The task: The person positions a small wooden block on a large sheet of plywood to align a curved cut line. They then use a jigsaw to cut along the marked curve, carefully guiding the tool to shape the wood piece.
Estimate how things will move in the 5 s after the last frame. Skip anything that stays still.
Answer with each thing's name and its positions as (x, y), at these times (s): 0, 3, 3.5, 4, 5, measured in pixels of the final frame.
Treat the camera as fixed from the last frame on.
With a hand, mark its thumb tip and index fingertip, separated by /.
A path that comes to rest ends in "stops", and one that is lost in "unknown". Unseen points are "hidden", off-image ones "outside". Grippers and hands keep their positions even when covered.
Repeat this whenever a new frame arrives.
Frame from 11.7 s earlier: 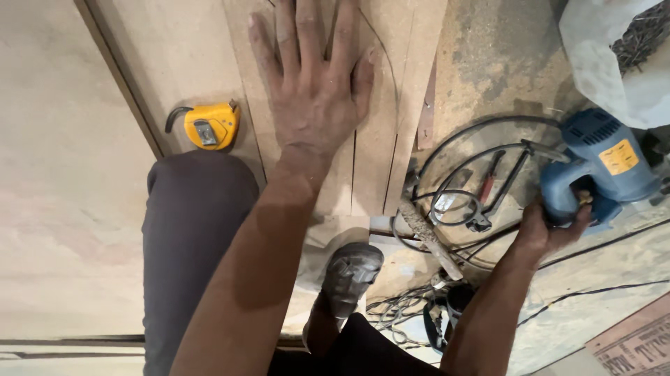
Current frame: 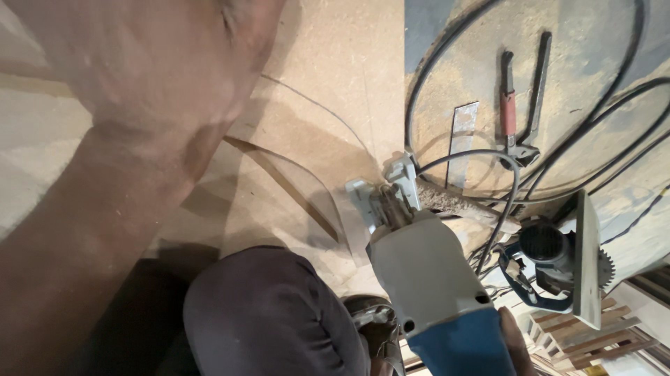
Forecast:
wooden board with marked curve: (309, 110) (312, 86) (307, 78) (302, 69) (300, 48)
left hand: (204, 11)/outside outside unknown

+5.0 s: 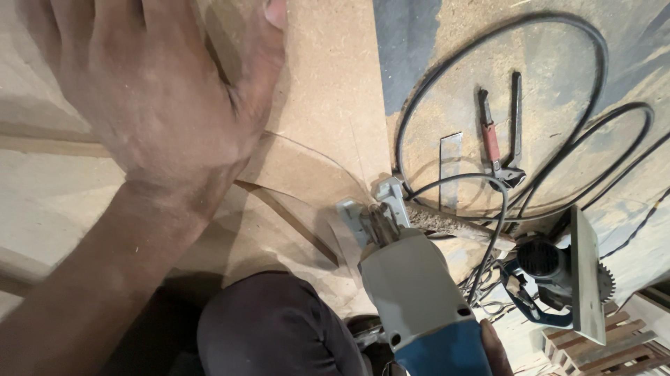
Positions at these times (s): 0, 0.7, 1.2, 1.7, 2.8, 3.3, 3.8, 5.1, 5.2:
wooden board with marked curve: (291, 136) (287, 132) (286, 134) (286, 135) (280, 128) (278, 127) (275, 129) (279, 115) (274, 111)
left hand: (225, 42)/outside (233, 38)/outside (235, 39)/outside (237, 41)/outside (235, 27)/outside (233, 18)/outside (240, 12)/outside outside outside

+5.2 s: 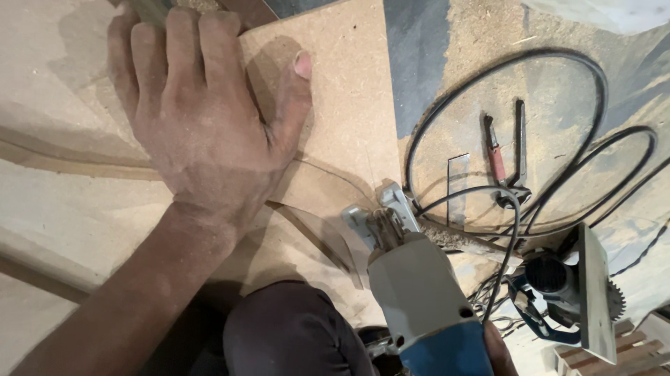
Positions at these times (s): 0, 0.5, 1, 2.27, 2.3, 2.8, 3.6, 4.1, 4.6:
blue and grey jigsaw: (420, 300) (424, 297) (427, 295) (427, 287) (427, 286) (426, 284) (426, 282) (416, 278) (419, 278)
wooden board with marked curve: (310, 156) (305, 157) (306, 158) (303, 152) (303, 151) (303, 146) (301, 144) (287, 155) (280, 160)
left hand: (292, 67)/(237, 35) (281, 70)/(219, 5) (279, 73)/(218, 1) (286, 53)/(220, 17) (283, 52)/(216, 10) (276, 53)/(214, 10) (283, 44)/(217, 8) (264, 59)/(214, 33) (272, 63)/(217, 52)
right hand: (481, 314)/(461, 303) (489, 312)/(467, 306) (495, 314)/(472, 306) (499, 304)/(474, 296) (499, 303)/(473, 297) (498, 304)/(472, 295) (497, 297)/(474, 289) (450, 341)/(473, 288) (440, 349)/(479, 294)

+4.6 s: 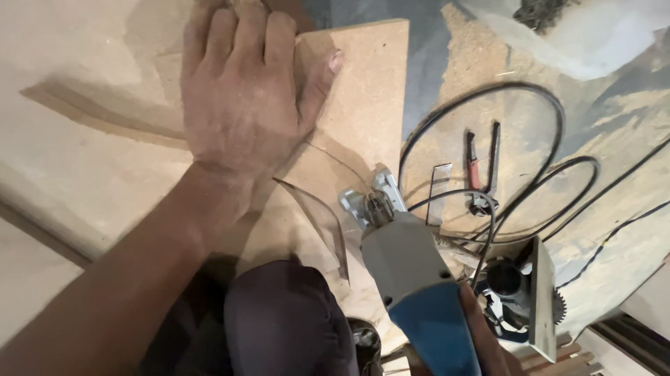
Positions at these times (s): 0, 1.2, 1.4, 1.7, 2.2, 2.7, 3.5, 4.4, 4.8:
blue and grey jigsaw: (412, 278) (416, 293) (415, 292) (413, 291) (407, 292) (402, 293) (402, 287) (402, 277) (404, 275)
wooden board with marked curve: (318, 142) (325, 125) (327, 126) (329, 125) (328, 125) (330, 119) (326, 113) stops
left hand: (329, 61)/(283, 48) (332, 52)/(293, 20) (332, 51)/(290, 32) (336, 51)/(288, 38) (335, 45)/(290, 33) (340, 42)/(293, 30) (336, 33)/(291, 17) stops
right hand: (430, 343)/(466, 293) (482, 307)/(459, 303) (478, 307)/(456, 302) (475, 306)/(453, 300) (473, 305)/(449, 299) (471, 304)/(448, 297) (464, 295)/(430, 290) (464, 281)/(418, 282) (461, 284)/(425, 283)

